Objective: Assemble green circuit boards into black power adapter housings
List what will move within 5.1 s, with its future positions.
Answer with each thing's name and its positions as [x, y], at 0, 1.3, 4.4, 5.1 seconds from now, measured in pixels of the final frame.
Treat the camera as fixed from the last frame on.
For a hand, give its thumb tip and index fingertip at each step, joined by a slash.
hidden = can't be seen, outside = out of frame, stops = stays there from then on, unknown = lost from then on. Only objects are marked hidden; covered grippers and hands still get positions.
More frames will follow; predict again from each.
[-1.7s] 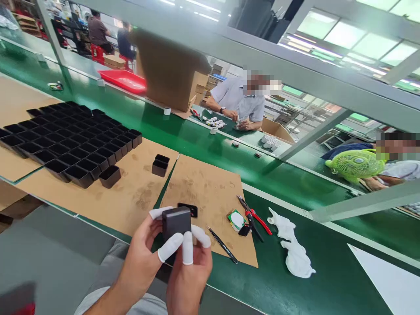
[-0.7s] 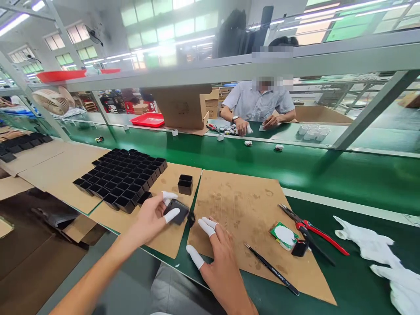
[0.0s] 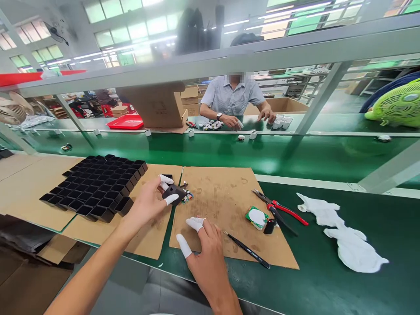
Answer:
black adapter housing with fitted board and plug cap: [174, 194] [152, 200] [147, 200] [147, 200]
black adapter housing: hidden [164, 183] [153, 219] [188, 155]
black adapter housing: [167, 178] [168, 176] [171, 203] hidden
left hand: [176, 195]/[172, 184] [163, 199]/[157, 193] [159, 220]/[147, 213] [201, 168]/[198, 143]
right hand: [183, 234]/[185, 223] [161, 183]/[163, 173] [188, 190]/[195, 182] unknown

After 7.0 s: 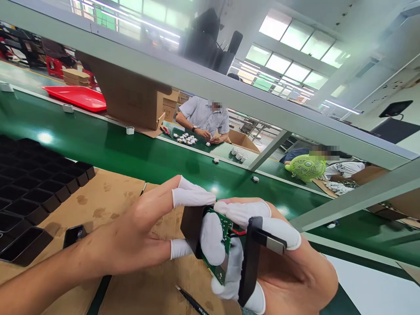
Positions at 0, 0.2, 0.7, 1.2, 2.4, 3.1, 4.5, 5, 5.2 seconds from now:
black adapter housing: [194, 230] [194, 230] [194, 230] [198, 227] [185, 276] outside outside outside outside
green circuit board with wired black plug cap: hidden hidden [214, 238] [208, 231] [193, 279] outside [111, 284] [107, 289] [122, 287]
left hand: [194, 241]/[214, 201] [193, 239]/[214, 202] [195, 238]/[218, 208] [196, 243]/[221, 212] [188, 289]/[206, 246] unknown

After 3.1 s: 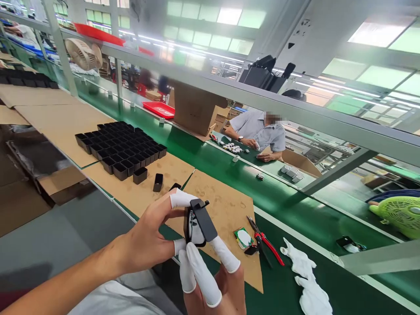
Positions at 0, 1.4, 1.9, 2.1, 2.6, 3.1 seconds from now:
black adapter housing: [195, 226] [183, 222] [181, 218] [185, 224] [181, 227] [179, 229]
green circuit board with wired black plug cap: [199, 227] [183, 203] [182, 201] [187, 208] [182, 211] [177, 208]
black tweezers: [222, 253] [222, 253] [222, 253] [223, 254] [212, 253] [205, 251]
left hand: [190, 239]/[202, 209] [188, 224]/[180, 215] [186, 218]/[179, 213] [193, 227]/[183, 219] [184, 231]/[174, 216] [182, 238]/[173, 220]
right hand: [179, 265]/[181, 253] [184, 238]/[182, 228] [211, 244]/[216, 237] [216, 243]/[215, 245] [204, 242]/[199, 232] [201, 240]/[191, 235]

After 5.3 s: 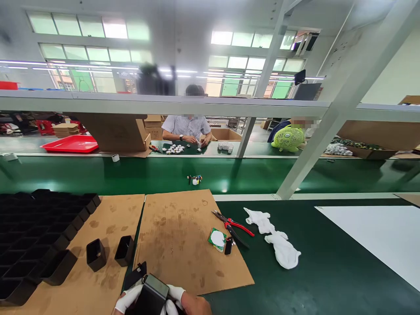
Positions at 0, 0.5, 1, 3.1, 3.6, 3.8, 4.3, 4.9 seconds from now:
black adapter housing: hidden hidden [167, 278] hidden hidden hidden [148, 274] [147, 275]
green circuit board with wired black plug cap: hidden hidden [167, 254] hidden hidden hidden [137, 252] [139, 254]
black tweezers: hidden hidden [206, 277] hidden hidden hidden [180, 297] [182, 294]

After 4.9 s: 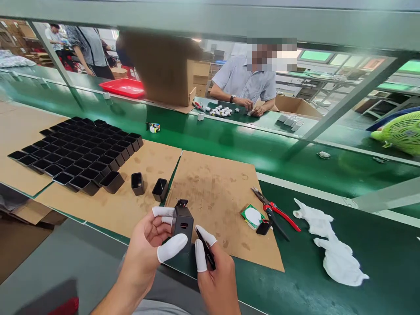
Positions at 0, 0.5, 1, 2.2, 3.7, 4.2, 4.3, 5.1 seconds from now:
black adapter housing: [181, 223] [180, 224] [193, 229] [199, 235] stops
green circuit board with wired black plug cap: [176, 203] [178, 206] [186, 219] [203, 232] stops
black tweezers: [206, 249] [227, 230] [227, 221] stops
right hand: [198, 242]/[192, 228] [218, 228]/[214, 212] [192, 237]/[197, 214] [203, 243]/[199, 227] [206, 249]/[203, 234] [204, 247]/[202, 227] [203, 247]/[199, 226] [207, 251]/[204, 233]

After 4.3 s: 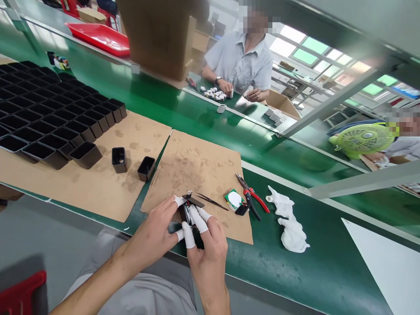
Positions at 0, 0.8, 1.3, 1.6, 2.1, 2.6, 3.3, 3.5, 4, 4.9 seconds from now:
left hand: [177, 227]/[186, 219] [181, 226]/[190, 210] [179, 226]/[187, 220] [180, 226]/[186, 218] [178, 225]/[185, 222] [184, 228]/[187, 222] [184, 226]/[188, 215] [182, 226]/[186, 220] [176, 230]/[185, 222] [175, 231]/[188, 214]
right hand: [190, 225]/[189, 207] [193, 229]/[195, 214] [190, 226]/[192, 208] [192, 226]/[201, 210] [189, 225]/[189, 207] [204, 219]/[215, 202] [195, 223]/[190, 212] [194, 227]/[189, 219] [192, 225]/[187, 215] [194, 229]/[189, 213]

